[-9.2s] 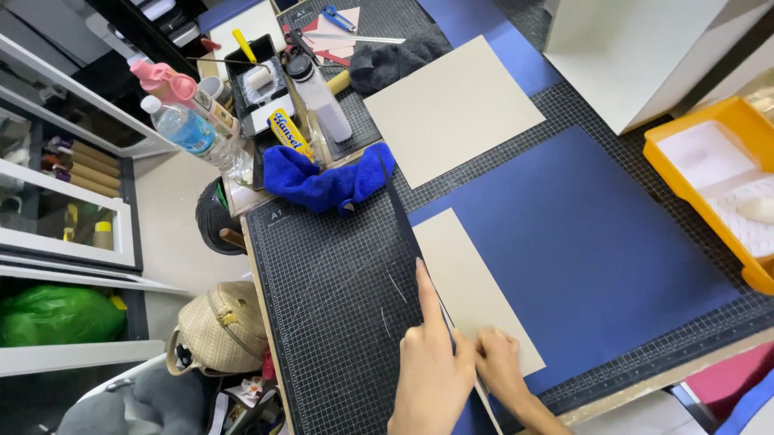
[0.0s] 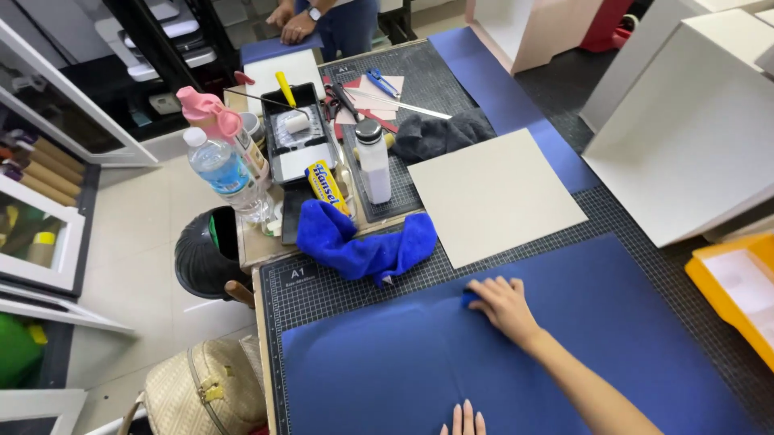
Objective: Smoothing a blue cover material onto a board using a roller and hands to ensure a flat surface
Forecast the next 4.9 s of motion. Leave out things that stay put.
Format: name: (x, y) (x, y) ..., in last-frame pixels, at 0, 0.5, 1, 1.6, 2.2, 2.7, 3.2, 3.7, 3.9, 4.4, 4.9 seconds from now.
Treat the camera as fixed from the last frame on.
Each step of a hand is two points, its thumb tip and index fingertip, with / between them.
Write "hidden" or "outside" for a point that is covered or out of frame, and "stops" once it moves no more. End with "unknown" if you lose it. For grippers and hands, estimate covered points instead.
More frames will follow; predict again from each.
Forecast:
small blue squeegee: (469, 297) (441, 287) (487, 278) outside outside outside outside outside outside outside (486, 431)
right hand: (470, 303)/(468, 287) (446, 292)/(442, 266) (486, 285)/(496, 261) outside/(571, 409) outside outside outside outside outside outside (481, 430)/(475, 419)

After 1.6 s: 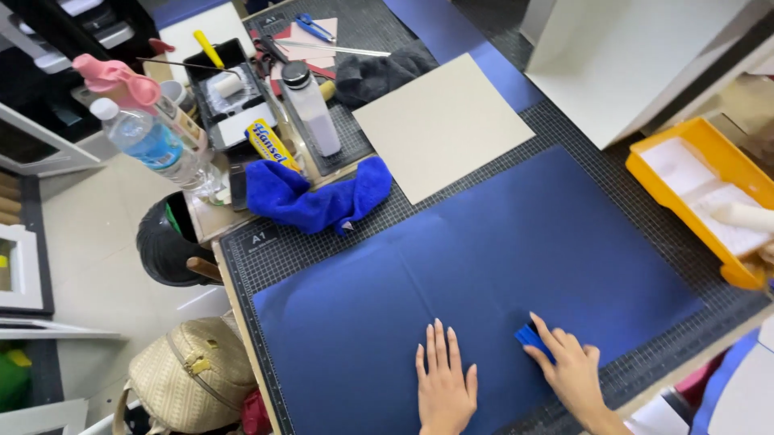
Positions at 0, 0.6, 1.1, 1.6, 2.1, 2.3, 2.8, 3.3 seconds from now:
small blue squeegee: (531, 338) (524, 343) (532, 397) (477, 375) (482, 403) (466, 361) (479, 414) (460, 348)
left hand: (475, 365)/(450, 329) (471, 366)/(451, 332) (459, 365)/(452, 337) (422, 371)/(417, 340) stops
right hand: (528, 348)/(535, 314) (534, 368)/(506, 347) (545, 404)/(525, 391) (482, 378)/(468, 364) (484, 403)/(473, 393) (467, 361)/(458, 353) (477, 409)/(473, 410) (456, 349)/(449, 340)

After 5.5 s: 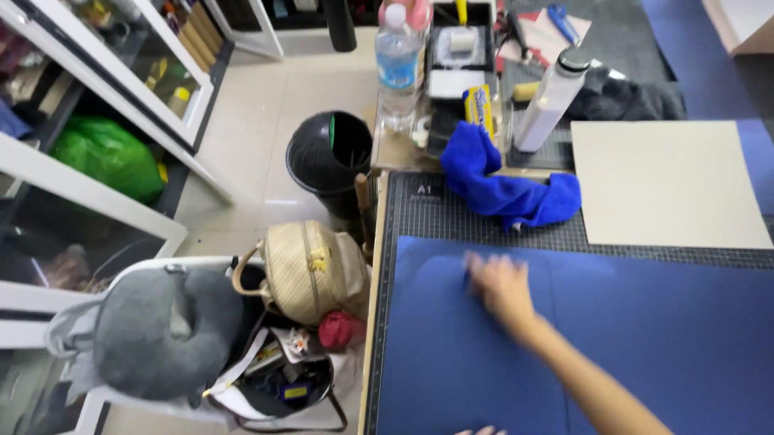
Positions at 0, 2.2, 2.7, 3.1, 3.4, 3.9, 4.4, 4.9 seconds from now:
small blue squeegee: (470, 275) (404, 288) (399, 339) (451, 404) (436, 432) outside (531, 402) (507, 418)
right hand: (481, 279)/(470, 261) (418, 291)/(401, 277) (411, 341)/(393, 317) (463, 424)/(457, 421) outside/(430, 413) outside/(438, 430) (524, 405)/(543, 389) (501, 423)/(509, 399)

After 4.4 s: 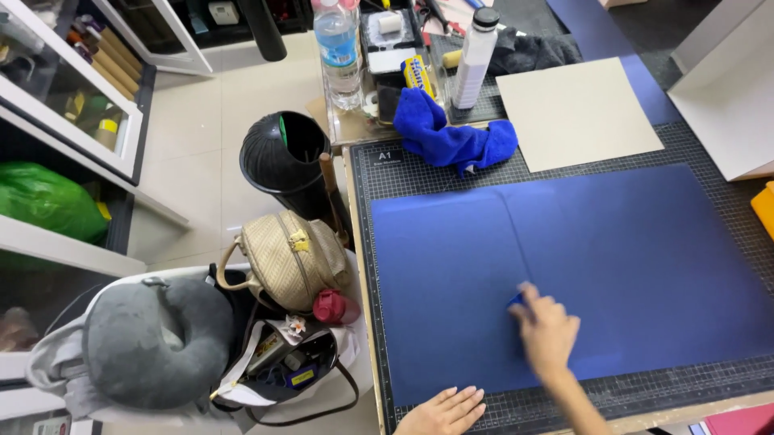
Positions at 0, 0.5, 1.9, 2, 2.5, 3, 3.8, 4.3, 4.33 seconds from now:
small blue squeegee: (518, 302) (501, 318) (460, 320) (460, 318) (440, 336) (419, 356) (396, 347) (614, 353) (614, 353)
left hand: (469, 432)/(484, 406) (470, 428)/(484, 404) (465, 427)/(483, 404) (465, 423)/(483, 403) (468, 428)/(484, 405) (466, 419)/(484, 405) (463, 420)/(480, 409) (523, 341)/(543, 324) (530, 337)/(550, 319)
right hand: (512, 306)/(525, 287) (498, 324)/(500, 303) (461, 325)/(456, 308) (458, 324)/(454, 305) (449, 330)/(430, 322) (426, 347)/(409, 342) (402, 340)/(388, 335) (628, 371)/(607, 353) (632, 376)/(609, 358)

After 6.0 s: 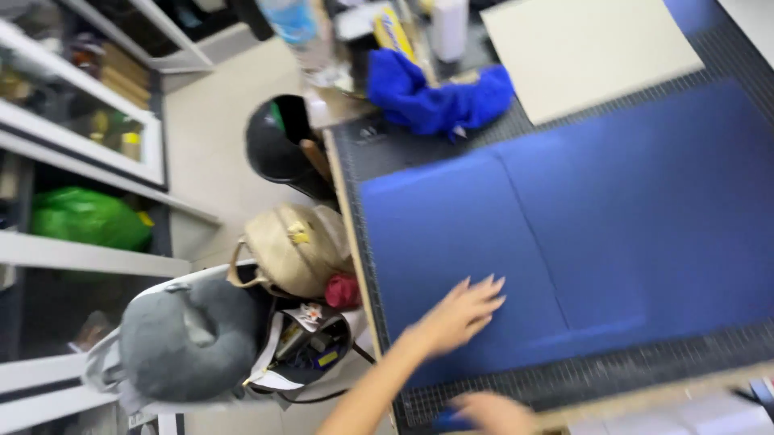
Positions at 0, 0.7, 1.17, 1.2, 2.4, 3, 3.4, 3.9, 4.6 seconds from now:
small blue squeegee: hidden (425, 261) (367, 185) (366, 184) (412, 385) (389, 200) (395, 213) (401, 215) (396, 202)
left hand: (489, 314)/(506, 298) (424, 274)/(409, 242) (370, 195)/(352, 177) (370, 195)/(352, 177) (413, 397)/(398, 359) (379, 205)/(382, 184) (388, 219)/(383, 189) (388, 223)/(394, 194) (384, 217)/(390, 186)

